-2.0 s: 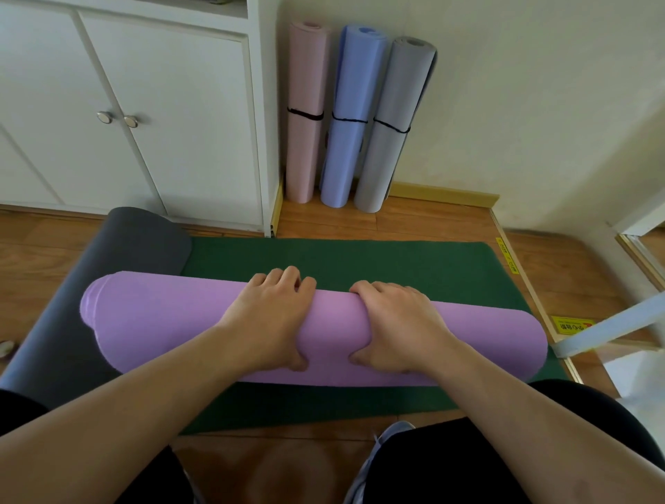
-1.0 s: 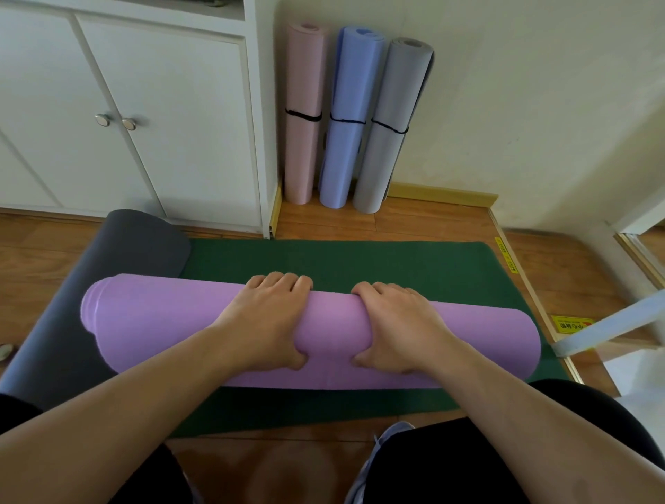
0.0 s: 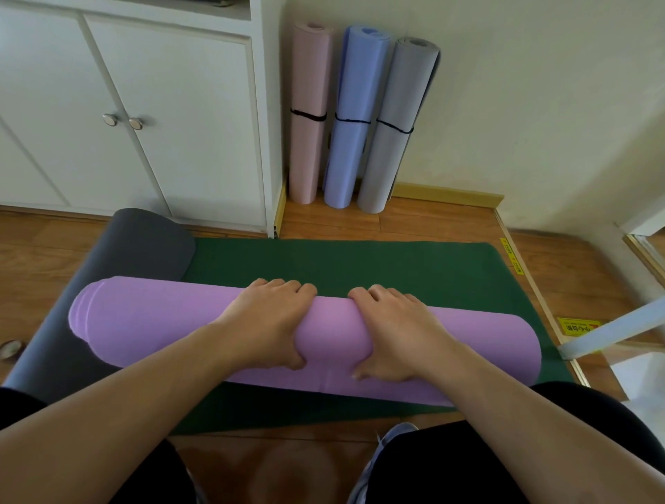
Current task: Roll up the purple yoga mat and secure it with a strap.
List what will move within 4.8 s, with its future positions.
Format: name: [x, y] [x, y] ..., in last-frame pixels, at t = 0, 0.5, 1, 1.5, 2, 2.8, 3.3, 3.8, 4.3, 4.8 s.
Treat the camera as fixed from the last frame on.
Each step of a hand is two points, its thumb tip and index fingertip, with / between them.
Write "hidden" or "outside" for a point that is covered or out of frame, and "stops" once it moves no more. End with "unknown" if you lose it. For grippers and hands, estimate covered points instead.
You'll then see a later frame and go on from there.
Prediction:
left hand: [310, 358]/[315, 300] [316, 351]/[322, 293] [315, 348]/[320, 295] [318, 347]/[320, 288] [313, 347]/[317, 287] [309, 360]/[316, 284] [313, 353]/[318, 286] [314, 354]/[311, 295] [312, 346]/[315, 286] [306, 346]/[311, 282]
right hand: [352, 375]/[350, 304] [352, 371]/[353, 295] [352, 369]/[354, 294] [353, 368]/[353, 284] [356, 362]/[353, 278] [353, 355]/[352, 289] [353, 354]/[352, 285] [356, 366]/[350, 281] [355, 359]/[350, 274] [354, 354]/[350, 275]

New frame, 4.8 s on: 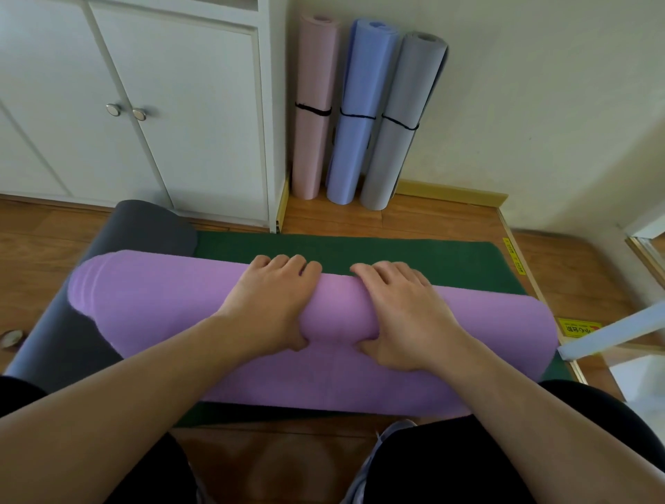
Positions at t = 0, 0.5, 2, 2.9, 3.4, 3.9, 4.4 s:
left hand: [309, 341]/[315, 277] [308, 348]/[316, 275] [313, 358]/[315, 291] [316, 348]/[318, 285] [312, 350]/[317, 285] [315, 353]/[323, 281] [313, 366]/[321, 279]
right hand: [357, 350]/[355, 271] [359, 347]/[356, 278] [350, 357]/[347, 286] [357, 356]/[355, 278] [349, 357]/[347, 276] [347, 353]/[345, 276] [348, 356]/[347, 282]

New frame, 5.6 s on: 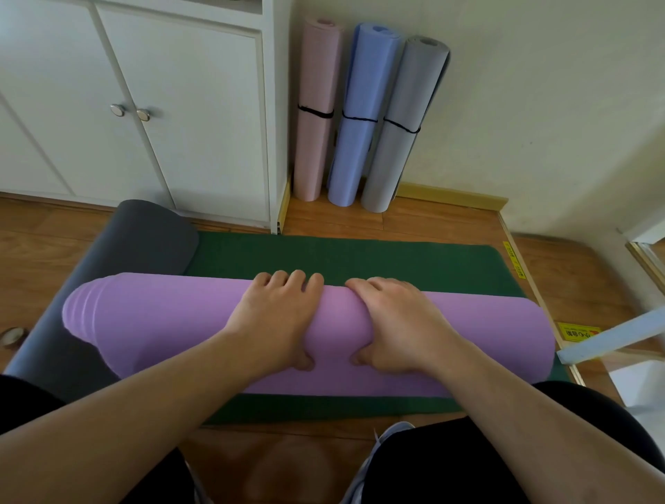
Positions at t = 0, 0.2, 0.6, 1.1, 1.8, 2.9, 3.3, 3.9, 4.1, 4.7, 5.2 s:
purple yoga mat: [326, 336] [319, 336] [328, 336] [330, 333] [327, 329] [318, 319] stops
left hand: [313, 365]/[318, 285] [314, 355]/[313, 296] [312, 368]/[320, 285] [310, 371]/[320, 281] [314, 360]/[323, 276] [312, 352]/[320, 278] stops
right hand: [348, 359]/[344, 285] [348, 371]/[342, 275] [348, 358]/[342, 283] [351, 359]/[346, 282] [351, 355]/[348, 280] [352, 354]/[343, 276] [354, 359]/[344, 269] [345, 361]/[343, 264] [348, 352]/[342, 275] [341, 353]/[338, 272] [347, 361]/[344, 267]

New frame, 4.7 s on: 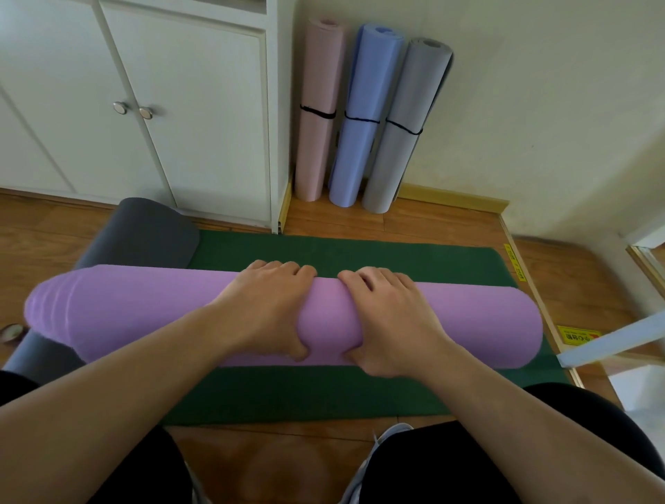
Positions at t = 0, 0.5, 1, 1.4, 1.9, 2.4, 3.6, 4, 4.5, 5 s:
purple yoga mat: [314, 320] [318, 320] [332, 320] [322, 317] [316, 314] [329, 206] [290, 305] [281, 315] [268, 321] [276, 317]
left hand: [315, 352]/[318, 283] [316, 352]/[319, 283] [313, 350]/[329, 274] [313, 359]/[321, 273] [321, 349]/[320, 279] [318, 220]/[273, 176] [356, 289]/[317, 193] [348, 281]/[304, 187] [340, 281]/[294, 190] [305, 268]/[289, 205]
right hand: [341, 354]/[340, 272] [347, 362]/[345, 268] [345, 358]/[347, 275] [351, 354]/[346, 273] [346, 355]/[337, 264] [343, 270]/[371, 212] [300, 181]/[316, 121] [266, 43]/[278, 38] [254, 151]/[275, 177] [283, 167]/[290, 196]

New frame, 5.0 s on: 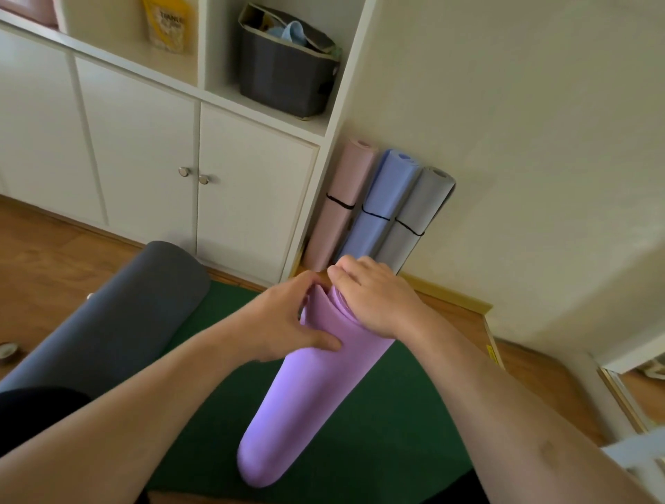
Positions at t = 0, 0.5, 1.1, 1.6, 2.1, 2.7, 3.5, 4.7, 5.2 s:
purple yoga mat: [310, 385] [311, 381] [346, 386] [448, 405] outside outside [447, 399] [257, 366] [263, 372]
black elastic loop strap: hidden hidden hidden hidden outside outside outside [290, 248] [289, 342]
left hand: [343, 347]/[335, 293] [313, 311]/[302, 305] [362, 338]/[370, 301] [505, 416]/[503, 324] outside/[535, 494] outside [492, 388]/[491, 306] [255, 258]/[252, 290] [249, 273]/[251, 285]
right hand: [338, 265]/[335, 285] [322, 271]/[334, 291] [362, 330]/[368, 280] [500, 338]/[506, 321] outside outside [538, 340]/[561, 346] [259, 303]/[308, 221] [310, 258]/[301, 282]

